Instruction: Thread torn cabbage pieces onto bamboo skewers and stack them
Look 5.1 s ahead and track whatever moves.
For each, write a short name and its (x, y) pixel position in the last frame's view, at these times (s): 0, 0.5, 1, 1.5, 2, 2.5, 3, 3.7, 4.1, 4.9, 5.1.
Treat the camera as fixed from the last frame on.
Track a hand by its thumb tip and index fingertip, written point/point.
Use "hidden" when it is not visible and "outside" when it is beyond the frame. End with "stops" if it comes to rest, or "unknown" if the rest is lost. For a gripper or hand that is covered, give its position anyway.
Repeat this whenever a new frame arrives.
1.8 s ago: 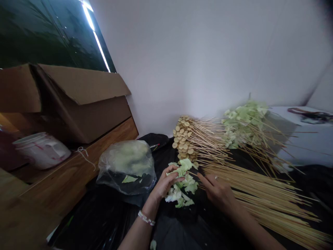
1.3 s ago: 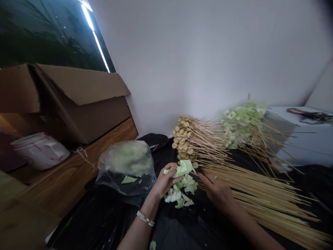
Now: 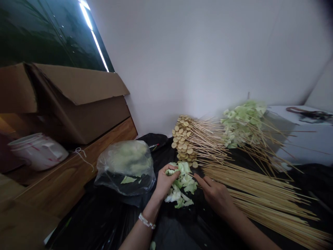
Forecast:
large green cabbage piece: (183, 171) (186, 174) (187, 175) (187, 175) (193, 179) (191, 178) (188, 179) (189, 178) stops
small green cabbage piece: hidden hidden hidden hidden hidden hidden hidden (173, 167) (178, 168) (180, 167) (181, 168)
left hand: (181, 172)/(177, 171) (182, 174)/(181, 174) (183, 176)/(183, 175) (183, 177)/(184, 176) (191, 183)/(192, 182) (183, 181)/(189, 179) (180, 174)/(184, 173) (174, 168)/(172, 160) (177, 168)/(177, 166) (181, 170)/(177, 169) (181, 171)/(179, 170)
right hand: (206, 185)/(195, 175) (207, 187)/(195, 176) (207, 189)/(195, 177) (206, 189)/(195, 177) (199, 183)/(195, 168) (200, 182)/(193, 176) (199, 183)/(193, 176) (203, 182)/(195, 173) (201, 185)/(195, 181) stops

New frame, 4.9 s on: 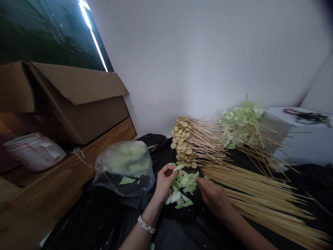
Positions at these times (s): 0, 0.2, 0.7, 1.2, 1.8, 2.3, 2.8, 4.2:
bamboo skewer: (199, 181) (199, 181) (199, 181) (207, 176) (197, 182) (197, 180) (196, 181) (202, 176)
large green cabbage piece: (190, 180) (191, 180) (190, 180) (199, 171) (188, 178) (187, 174) (188, 177) (193, 169)
small green cabbage piece: (180, 167) (180, 169) (182, 171) (195, 165) (185, 174) (184, 173) (184, 174) (190, 168)
left hand: (180, 171)/(176, 170) (181, 172)/(178, 171) (184, 174)/(181, 173) (181, 171)/(182, 168) (193, 189)/(192, 179) (188, 180)/(188, 180) (186, 183)/(186, 188) (185, 190)/(186, 180)
right hand: (202, 185)/(195, 182) (202, 185)/(195, 182) (203, 186)/(195, 182) (207, 178)/(200, 172) (199, 187)/(192, 179) (200, 186)/(194, 178) (200, 187)/(193, 179) (205, 181)/(198, 173)

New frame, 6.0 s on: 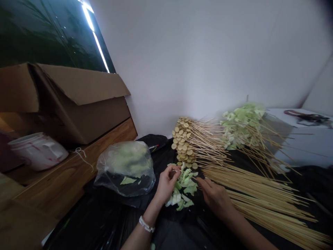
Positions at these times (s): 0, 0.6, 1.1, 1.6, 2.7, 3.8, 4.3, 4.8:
light green cabbage piece: hidden hidden (176, 181) (174, 171) (180, 174) (176, 167) (177, 167) (180, 168)
left hand: (181, 172)/(180, 173) (174, 167)/(177, 167) (175, 185)/(180, 182) (172, 168)/(171, 167) (179, 174)/(177, 172) (178, 172)/(174, 168) (178, 172)/(175, 171) (178, 173)/(178, 170)

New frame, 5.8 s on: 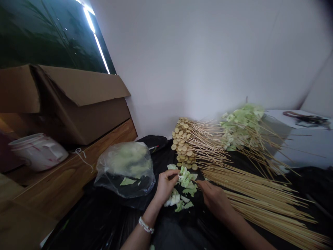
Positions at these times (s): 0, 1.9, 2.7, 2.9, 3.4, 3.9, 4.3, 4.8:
bamboo skewer: (198, 183) (271, 119) hidden hidden hidden hidden hidden hidden
bamboo skewer: hidden hidden hidden hidden (210, 182) (206, 185) (205, 179) (201, 181)
large green cabbage piece: (190, 178) (262, 110) hidden hidden hidden hidden hidden hidden
narrow pale cabbage piece: hidden hidden (187, 183) (187, 183) (187, 183) (183, 183) (180, 173) (180, 170)
left hand: (180, 176)/(181, 173) (175, 169)/(176, 168) (175, 172)/(177, 171) (169, 170)/(172, 168) (182, 179)/(185, 178) (184, 187)/(187, 176) (179, 175)/(178, 175) (179, 173)/(178, 174)
right hand: (204, 189)/(194, 183) (269, 119)/(262, 118) (219, 185)/(220, 191) (218, 182)/(217, 187) (215, 184)/(211, 185) (208, 186)/(206, 190) (209, 183)/(203, 180) (208, 188)/(199, 181)

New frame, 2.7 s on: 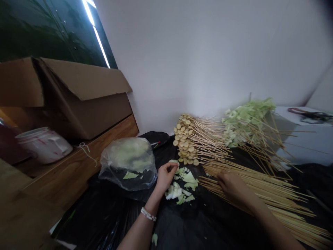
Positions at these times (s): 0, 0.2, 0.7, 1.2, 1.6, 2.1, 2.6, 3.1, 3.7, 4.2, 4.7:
bamboo skewer: hidden hidden (211, 177) (207, 179) (206, 174) (202, 176) (200, 177) (201, 178) (206, 174) (206, 176) (202, 178)
narrow pale cabbage piece: (188, 178) (188, 178) (188, 178) (185, 178) (182, 168) (182, 165) (182, 166) (189, 169) (193, 165) (193, 166) (188, 170)
white cabbage piece: hidden hidden hidden hidden hidden hidden hidden (177, 193) (177, 187) (178, 167) (180, 166)
left hand: (177, 166)/(178, 166) (170, 164)/(173, 163) (184, 174)/(186, 172) (186, 181)/(188, 170) (181, 169)/(179, 170) (181, 168)/(179, 168) (182, 169)/(180, 170) (187, 175)/(186, 173) (180, 199)/(182, 188) (179, 167)/(179, 165) (180, 168)/(179, 165)
right hand: (219, 179)/(221, 185) (219, 177)/(218, 182) (216, 178)/(212, 180) (209, 181)/(207, 184) (210, 178)/(205, 175) (209, 182)/(200, 175) (206, 183)/(198, 177) (205, 183)/(198, 177) (210, 180)/(202, 174) (208, 180)/(201, 174) (206, 183)/(198, 177)

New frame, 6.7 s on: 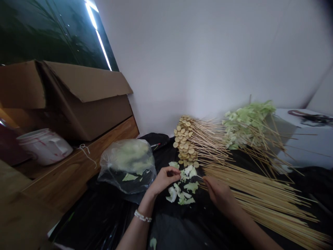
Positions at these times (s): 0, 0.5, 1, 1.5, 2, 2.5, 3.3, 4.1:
white cabbage piece: (172, 195) (172, 198) (172, 193) (174, 194) (174, 189) (176, 165) (181, 168) (185, 173)
left hand: (181, 178)/(181, 174) (175, 197)/(186, 190) (178, 175)/(180, 174) (178, 191)/(189, 183) (180, 182)/(183, 182) (174, 165)/(173, 164) (180, 169)/(179, 167) (183, 174)/(180, 172)

